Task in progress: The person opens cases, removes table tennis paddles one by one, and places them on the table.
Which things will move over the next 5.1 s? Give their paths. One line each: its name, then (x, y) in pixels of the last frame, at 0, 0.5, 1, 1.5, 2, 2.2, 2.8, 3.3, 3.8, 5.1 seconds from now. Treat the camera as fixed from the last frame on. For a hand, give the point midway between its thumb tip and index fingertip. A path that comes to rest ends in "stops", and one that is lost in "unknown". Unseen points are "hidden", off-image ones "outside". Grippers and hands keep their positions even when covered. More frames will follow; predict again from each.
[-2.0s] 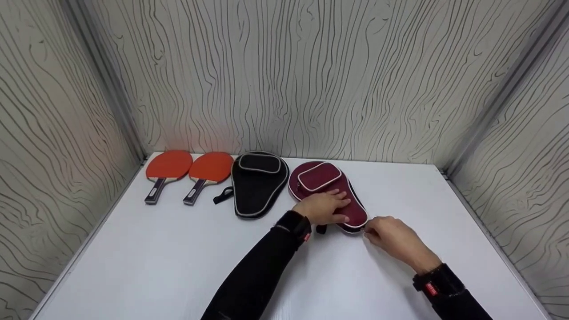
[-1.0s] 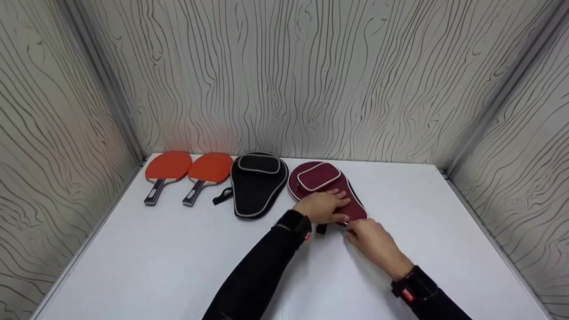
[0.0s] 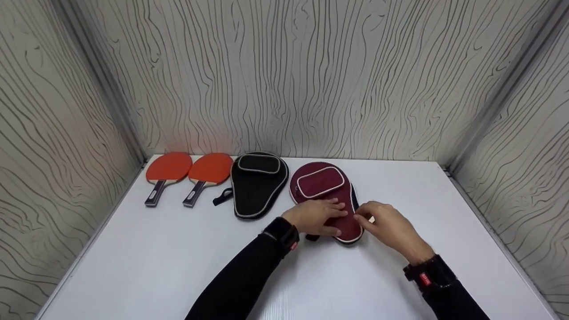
maroon paddle case: (325, 198) (326, 211) (326, 212) (326, 212) (325, 208) (324, 205) (311, 219) (302, 219) stops
red table tennis paddle: hidden hidden hidden hidden hidden (325, 205) (325, 205) (325, 205) (325, 205) (314, 203)
left hand: (350, 230) (339, 247) (336, 257) (340, 249) (346, 225) (340, 217) (312, 193) (291, 186) (282, 200) (286, 209)
right hand: (361, 225) (362, 229) (361, 236) (359, 236) (359, 236) (360, 237) (361, 238) (362, 238) (361, 238) (325, 244)

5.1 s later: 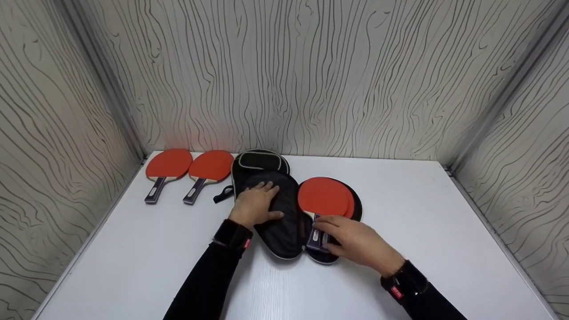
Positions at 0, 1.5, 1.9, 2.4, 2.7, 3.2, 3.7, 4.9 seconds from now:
red table tennis paddle: (321, 204) (338, 187) (352, 177) (379, 166) (389, 166) (407, 168) (421, 173) (427, 173)
right hand: (326, 242) (353, 208) (377, 195) (406, 187) (418, 186) (435, 187) (448, 190) (449, 195)

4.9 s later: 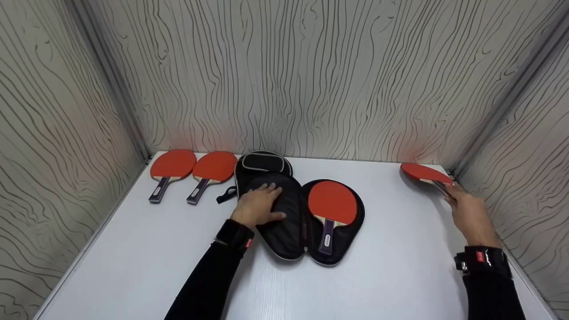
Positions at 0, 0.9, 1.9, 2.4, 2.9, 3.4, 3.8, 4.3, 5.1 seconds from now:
right hand: (451, 200) (450, 216) (425, 201) (396, 202) (368, 211) (344, 231) (335, 247) (332, 252) (342, 237)

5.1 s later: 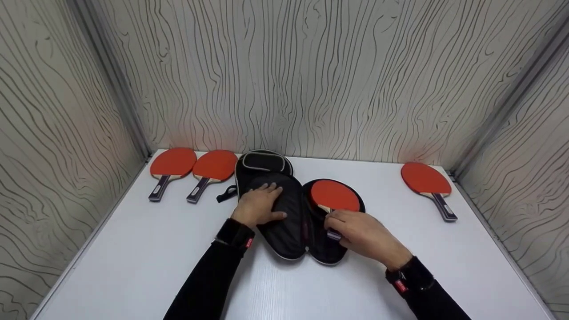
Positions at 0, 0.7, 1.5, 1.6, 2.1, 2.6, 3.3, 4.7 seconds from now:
red table tennis paddle: (335, 202) (341, 190) (351, 186) (352, 186) (368, 176) (377, 176) (377, 175) (375, 181)
right hand: (343, 237) (361, 215) (386, 198) (388, 197) (403, 192) (407, 192) (398, 196) (392, 217)

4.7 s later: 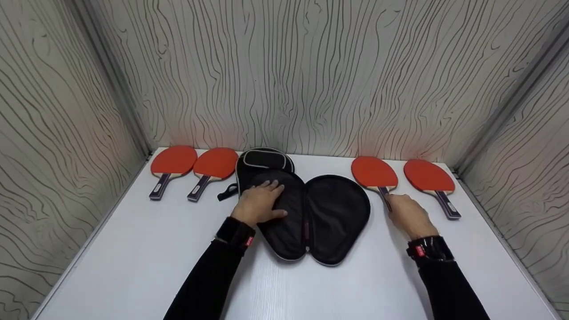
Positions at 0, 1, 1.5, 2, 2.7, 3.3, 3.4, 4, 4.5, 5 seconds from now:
maroon paddle case: (307, 217) (307, 215) (308, 215) (309, 214) (314, 217) (313, 222) (314, 222) (319, 223) (317, 227) (314, 230)
left hand: (291, 207) (266, 188) (267, 186) (277, 177) (298, 179) (310, 192) (310, 195) (305, 208) (310, 209) (312, 214)
right hand: (394, 215) (358, 230) (358, 234) (358, 233) (354, 237) (350, 240) (349, 240) (350, 237) (361, 220) (330, 247)

